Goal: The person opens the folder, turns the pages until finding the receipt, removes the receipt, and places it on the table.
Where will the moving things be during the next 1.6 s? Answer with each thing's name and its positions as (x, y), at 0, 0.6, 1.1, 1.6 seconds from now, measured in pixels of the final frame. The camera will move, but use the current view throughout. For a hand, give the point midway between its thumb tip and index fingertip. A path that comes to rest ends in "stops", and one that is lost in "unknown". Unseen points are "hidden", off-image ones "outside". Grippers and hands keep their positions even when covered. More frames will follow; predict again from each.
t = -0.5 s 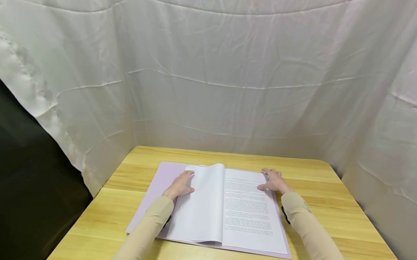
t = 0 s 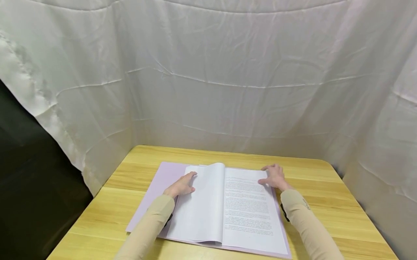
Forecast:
right hand: (261, 176) (264, 168) (265, 166) (265, 164)

